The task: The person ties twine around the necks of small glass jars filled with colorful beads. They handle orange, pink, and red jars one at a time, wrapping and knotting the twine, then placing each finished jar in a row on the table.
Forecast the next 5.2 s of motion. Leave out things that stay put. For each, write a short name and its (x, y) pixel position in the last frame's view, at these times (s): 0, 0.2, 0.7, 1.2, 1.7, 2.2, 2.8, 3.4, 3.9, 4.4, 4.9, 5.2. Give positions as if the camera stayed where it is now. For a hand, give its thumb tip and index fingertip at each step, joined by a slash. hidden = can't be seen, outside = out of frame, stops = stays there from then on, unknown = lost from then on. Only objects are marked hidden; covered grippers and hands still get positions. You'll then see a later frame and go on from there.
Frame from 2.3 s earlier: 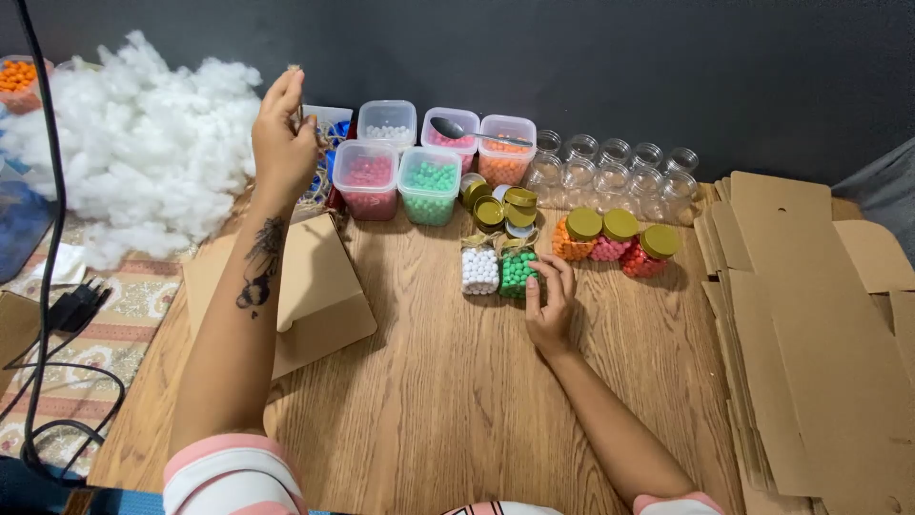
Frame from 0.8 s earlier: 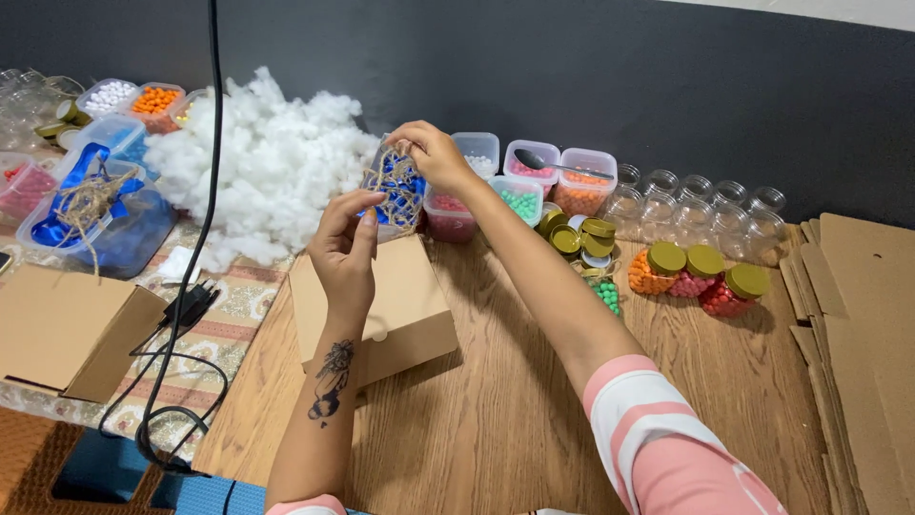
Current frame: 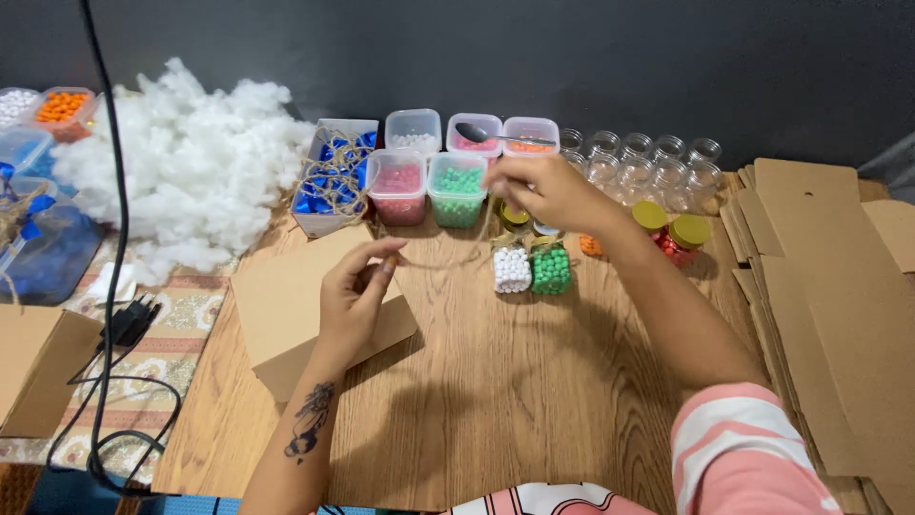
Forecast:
jar of orange beads with gold lid: (590, 243) (590, 243) (590, 243) (601, 231) (607, 249) (550, 352) (535, 343) (535, 336) stops
piece of jute twine: (443, 263) (488, 305) (535, 334) (535, 332) (531, 331) (521, 330) (515, 324) (515, 323) (505, 328) (503, 324) stops
left hand: (391, 260)/(402, 239) (450, 314)/(463, 297) (487, 348)/(490, 339) (520, 347)/(521, 336) (513, 338)/(511, 334) (508, 337)/(516, 335) (503, 330)/(511, 330) (500, 324)/(508, 324) (454, 325)/(454, 323) (381, 285)/(379, 289) (396, 245)/(376, 262) (413, 247)/(395, 275)
right hand: (505, 186)/(486, 190) (610, 296)/(609, 302) (655, 305)/(651, 295) (605, 244)/(605, 205) (603, 273)/(625, 216) (541, 354)/(529, 328) (527, 337)/(518, 309) (527, 330)/(529, 318) (526, 329)/(533, 315) (524, 331)/(533, 318) (580, 320)/(574, 306) (630, 295)/(619, 291)

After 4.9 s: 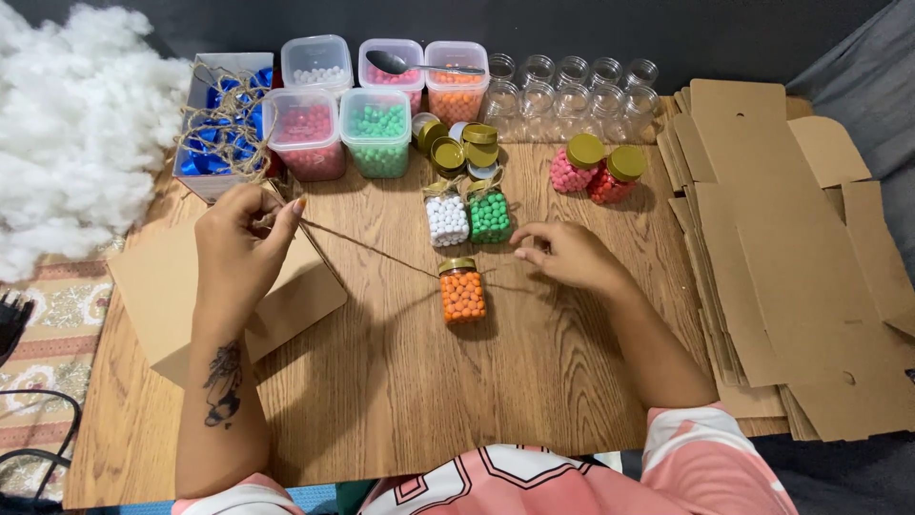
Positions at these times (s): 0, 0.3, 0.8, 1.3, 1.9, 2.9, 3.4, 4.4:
piece of jute twine: (437, 275) (439, 274) (455, 273) (478, 238) (472, 223) (467, 226) (462, 220) (459, 253)
left hand: (301, 202)/(280, 224) (318, 203)/(302, 238) (413, 206)/(407, 197) (457, 205)/(466, 186) (467, 197)/(473, 190) (459, 180)/(476, 184) (418, 224)/(421, 232) (430, 272)/(437, 251)
right hand: (519, 265)/(513, 250) (567, 234)/(556, 231) (540, 192)/(539, 191) (488, 181)/(493, 180) (478, 182)/(470, 159) (472, 178)/(456, 180) (518, 209)/(523, 210) (494, 266)/(476, 241)

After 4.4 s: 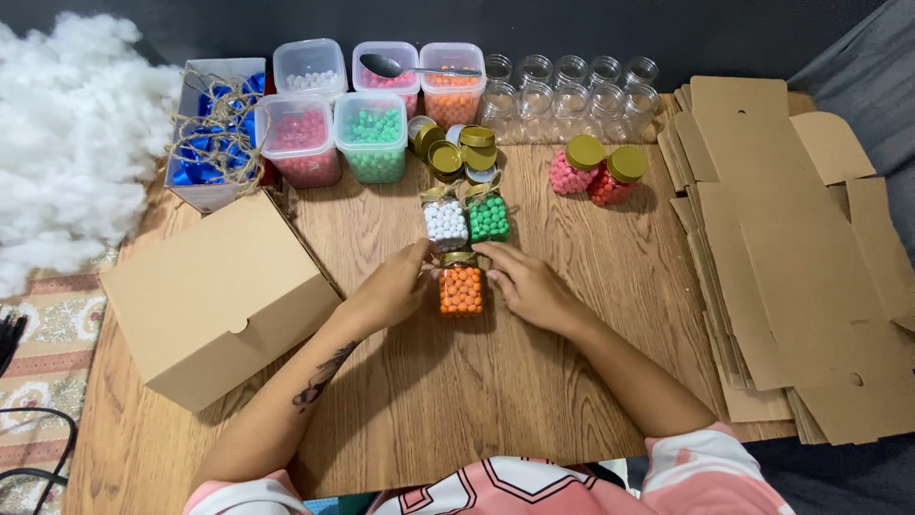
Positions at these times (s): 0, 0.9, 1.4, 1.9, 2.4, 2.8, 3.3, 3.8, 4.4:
jar of orange beads with gold lid: (460, 286) (460, 286) (462, 289) (461, 295) (455, 292) (450, 294) (444, 296) (456, 307) (456, 301)
left hand: (428, 283)/(436, 262) (424, 281)/(431, 281) (426, 287)/(430, 293) (439, 272)/(449, 289) (449, 271)/(454, 281) (449, 268)/(452, 269) (446, 262)/(459, 256) (466, 298)/(472, 269) (461, 276)/(464, 281)
right hand: (493, 276)/(475, 251) (475, 264)/(473, 261) (464, 284)/(472, 270) (463, 285)/(468, 275) (473, 267)/(469, 271) (470, 268)/(474, 272) (477, 263)/(478, 279) (461, 271)/(468, 245) (455, 307)/(452, 260)

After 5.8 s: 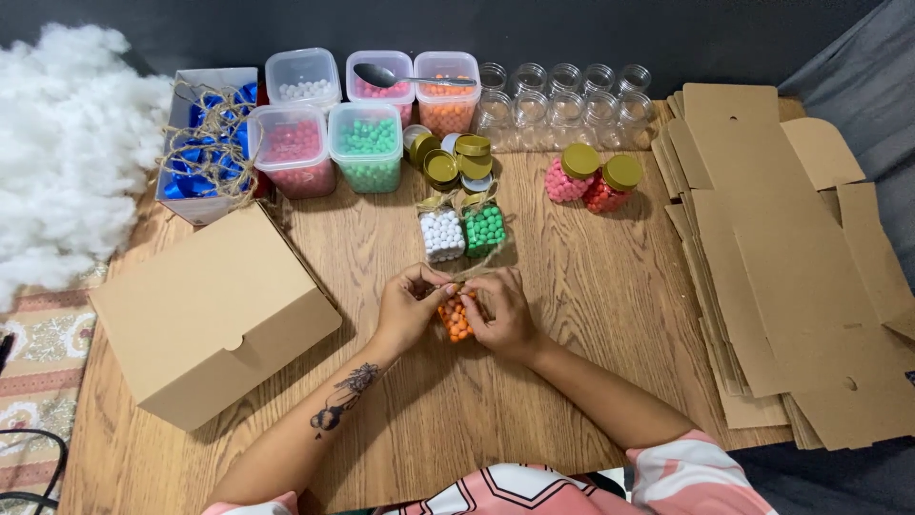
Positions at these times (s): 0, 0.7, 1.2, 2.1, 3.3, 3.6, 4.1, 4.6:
jar of orange beads with gold lid: (457, 313) (454, 311) (465, 306) (478, 295) stops
left hand: (453, 288)/(443, 283) (431, 286)/(432, 286) (452, 284)/(447, 293) (460, 291)/(447, 292) (430, 319)/(467, 277) (457, 315)/(471, 296) (449, 304)/(467, 295) (455, 300)/(461, 294)
right hand: (466, 297)/(469, 286) (449, 315)/(448, 267) (474, 275)/(470, 254) (485, 254)/(488, 243) (481, 257)/(483, 244) (476, 259)/(477, 249) (477, 257)/(476, 257) (475, 257)/(473, 258)

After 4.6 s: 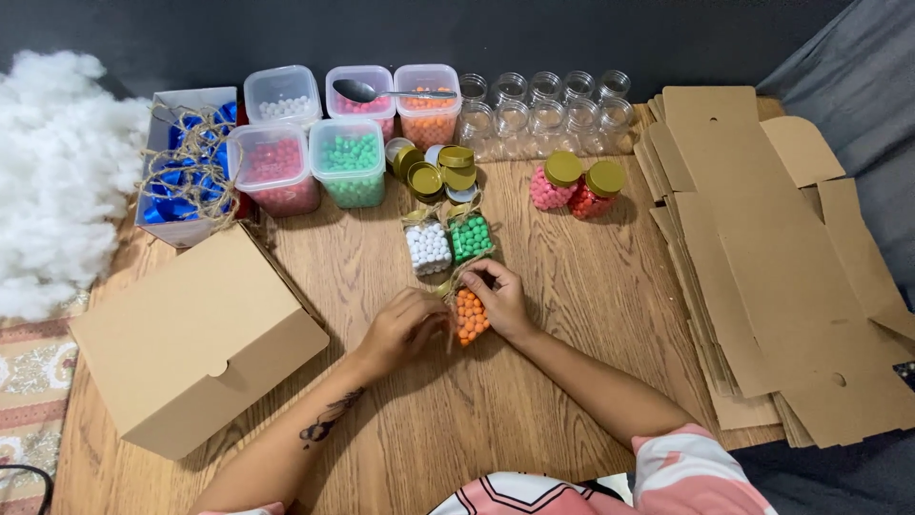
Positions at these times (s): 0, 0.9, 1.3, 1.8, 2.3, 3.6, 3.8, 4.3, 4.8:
left hand: (444, 317)/(450, 310) (425, 292)/(421, 297) (432, 297)/(431, 298) (436, 302)/(440, 306) (438, 302)/(439, 310) (442, 312)/(443, 329) (441, 311)/(442, 326) (424, 300)/(414, 272) (432, 315)/(419, 267)
right hand: (463, 272)/(461, 272) (481, 257)/(477, 262) (487, 259)/(482, 265) (473, 264)/(470, 266) (485, 255)/(479, 262) (479, 270)/(474, 276) (482, 266)/(476, 275) (483, 263)/(476, 258) (481, 269)/(475, 244)

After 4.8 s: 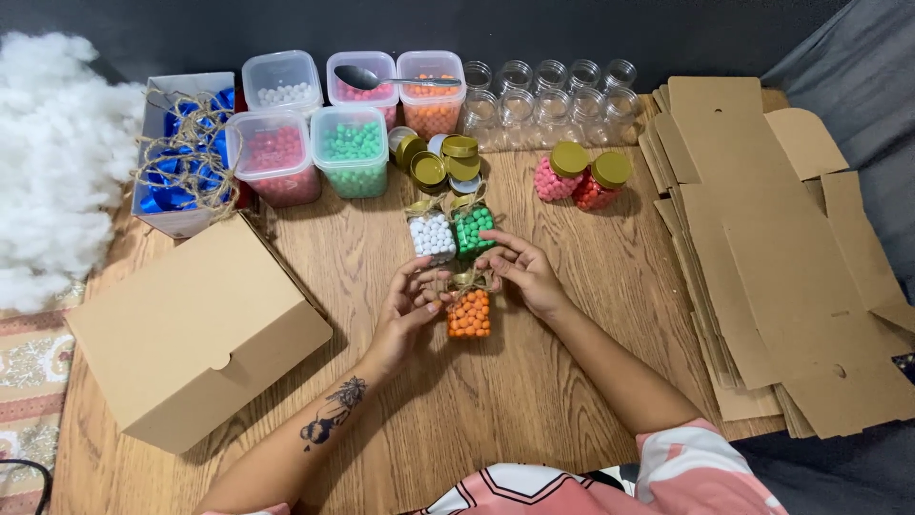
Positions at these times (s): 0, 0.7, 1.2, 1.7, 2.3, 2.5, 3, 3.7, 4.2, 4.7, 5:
jar of orange beads with gold lid: (467, 308) (536, 280) (514, 218) stops
jar of pink beads with gold lid: (559, 172) (559, 172) (559, 172) (563, 173) (555, 198) (554, 200) (553, 196) (553, 198) (553, 198) (572, 234) (574, 281)
piece of jute twine: (466, 288) (533, 265) (509, 201) stops
piece of jute twine: hidden hidden hidden hidden hidden (191, 139) (178, 103) (460, 298) (468, 301) stops
left hand: (441, 306)/(427, 258) (427, 289)/(418, 263) (439, 291)/(414, 247) (441, 281)/(418, 234) (246, 173)/(217, 161) (243, 170)/(227, 162) (195, 113)/(195, 113) (438, 308)/(452, 296) (443, 313)/(442, 287) (456, 314)/(455, 308) (454, 314)/(462, 305)
right hand: (490, 259)/(483, 234) (542, 316)/(520, 306) (525, 249)/(496, 248) (562, 207)/(566, 172) (586, 212)/(569, 219) (578, 214)/(569, 233) (568, 217)/(563, 229) (490, 302)/(473, 277) (560, 215)/(568, 172) (555, 255)/(577, 219) (567, 313)/(598, 257)

